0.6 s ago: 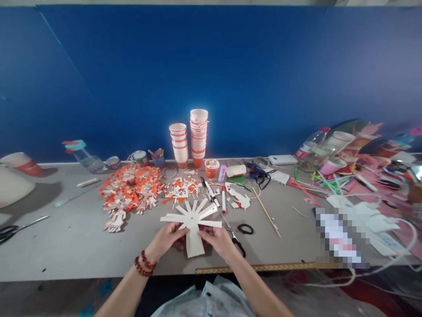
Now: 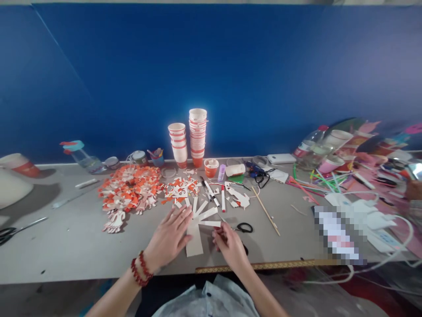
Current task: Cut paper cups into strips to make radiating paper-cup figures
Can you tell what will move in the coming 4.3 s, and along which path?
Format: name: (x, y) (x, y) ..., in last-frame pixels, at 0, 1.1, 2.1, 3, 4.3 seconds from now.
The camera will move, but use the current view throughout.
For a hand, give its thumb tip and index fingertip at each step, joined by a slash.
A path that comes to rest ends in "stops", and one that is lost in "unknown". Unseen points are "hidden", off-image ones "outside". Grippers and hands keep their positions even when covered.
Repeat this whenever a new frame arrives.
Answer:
red and white paper cup cut into radiating strips: (194, 222) (197, 219) (197, 219) (196, 219) (182, 206)
large black-handled scissors: (235, 230) (235, 230) (235, 230) (235, 230) (241, 220)
left hand: (190, 237)/(196, 216) (200, 255)/(199, 221) (187, 247)/(187, 217) (177, 226)/(178, 219) (172, 216)/(178, 217)
right hand: (214, 232)/(215, 231) (198, 245)/(201, 218) unknown

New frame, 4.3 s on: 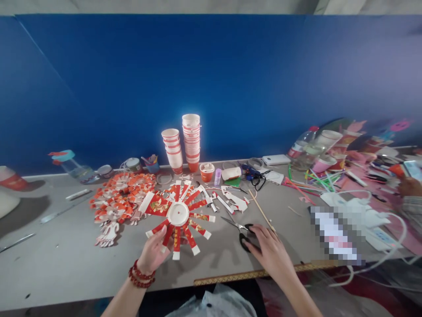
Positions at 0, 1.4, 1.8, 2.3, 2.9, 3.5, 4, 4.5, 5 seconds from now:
red and white paper cup cut into radiating strips: (178, 214) (188, 230) (189, 232) (188, 233) (187, 232) (184, 236) (183, 240) (188, 246) (188, 247)
large black-handled scissors: (239, 227) (230, 232) (229, 233) (228, 234) (226, 233) (229, 236) stops
left hand: (168, 225)/(175, 225) (179, 234)/(181, 231) (180, 236)/(181, 234) (179, 238)/(181, 236) (178, 237)/(181, 235) (176, 239)/(175, 236) (176, 243)/(176, 237) (179, 248)/(183, 243) (179, 250)/(183, 243)
right hand: (250, 239)/(250, 231) (234, 246)/(232, 246) (228, 241)/(231, 245) (228, 241)/(231, 246) (225, 239)/(233, 249) (233, 243)/(232, 251) (236, 242)/(235, 249) (232, 244)/(234, 250) (231, 246)/(236, 251)

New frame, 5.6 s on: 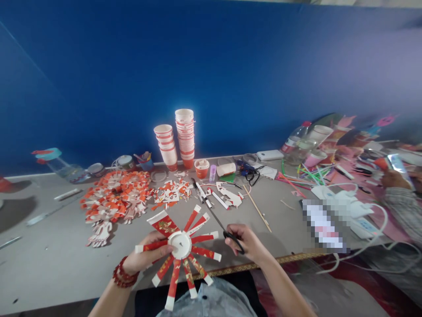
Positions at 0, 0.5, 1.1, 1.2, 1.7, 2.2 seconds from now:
red and white paper cup cut into radiating strips: (179, 245) (181, 252) (183, 256) (183, 256) (181, 249) (176, 226)
large black-handled scissors: (224, 231) (221, 236) (221, 235) (221, 235) (224, 228) (222, 242)
left hand: (171, 246)/(175, 239) (172, 252)/(174, 245) (174, 258)/(181, 253) (173, 259)/(181, 252) (173, 250)/(177, 243) (169, 233)/(168, 229)
right hand: (222, 239)/(234, 243) (227, 247)/(230, 250) (223, 247)/(232, 246) (222, 245)/(232, 245) (224, 236)/(233, 241) (227, 253)/(219, 258)

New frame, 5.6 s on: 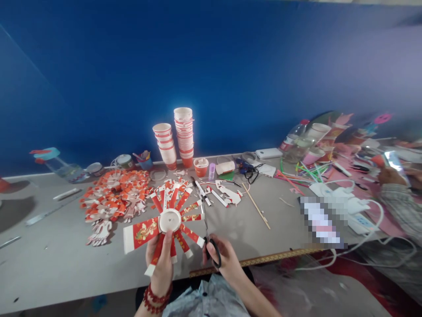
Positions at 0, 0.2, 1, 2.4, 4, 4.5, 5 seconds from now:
red and white paper cup cut into radiating strips: (170, 221) (171, 221) (179, 222) (181, 230) hidden (178, 227) (178, 228)
large black-handled scissors: (208, 237) (208, 234) (221, 227) (219, 231) (216, 237) stops
left hand: (172, 239)/(168, 235) (173, 234)/(171, 234) (181, 239)/(181, 239) (179, 229)/(175, 244) unknown
right hand: (206, 242)/(207, 253) (206, 239)/(206, 251) (205, 233)/(210, 232) (215, 240)/(227, 241) (213, 243)/(218, 250) (214, 240)/(221, 248) (214, 238)/(221, 247)

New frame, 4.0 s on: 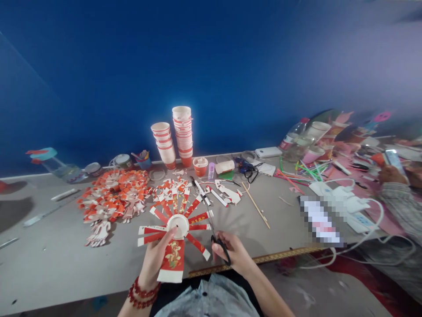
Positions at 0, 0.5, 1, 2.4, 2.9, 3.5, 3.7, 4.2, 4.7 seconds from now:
red and white paper cup cut into radiating strips: hidden (177, 228) (177, 228) (172, 228) (171, 229) (167, 226) (171, 225) (186, 229) (187, 231)
large black-handled scissors: (216, 237) (217, 235) (216, 234) (210, 235) (212, 235) (214, 236) (214, 236) (226, 216) (226, 211)
right hand: (212, 243)/(218, 250) (214, 241)/(221, 248) (213, 238)/(220, 247) (206, 245)/(215, 250) (205, 244)/(215, 251) (209, 242)/(212, 251) (207, 244)/(207, 241) (214, 223)/(218, 225) (215, 219)/(218, 225)

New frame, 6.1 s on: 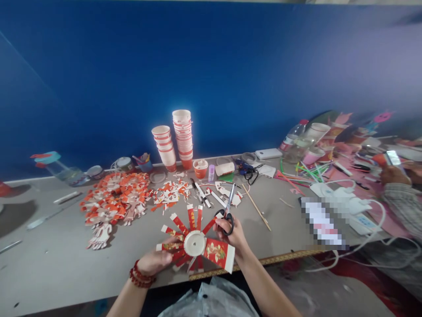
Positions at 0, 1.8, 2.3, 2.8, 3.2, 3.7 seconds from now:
red and white paper cup cut into radiating strips: (194, 243) hidden (186, 239) (186, 230) (187, 230) (171, 213)
large black-handled scissors: (228, 211) (225, 231) (226, 230) (228, 226) (229, 226) (225, 227)
right hand: (215, 218)/(219, 224) (221, 240)/(233, 246) (220, 237)/(233, 244) (216, 233)/(222, 235) (217, 232)/(223, 235) (225, 235)/(232, 238)

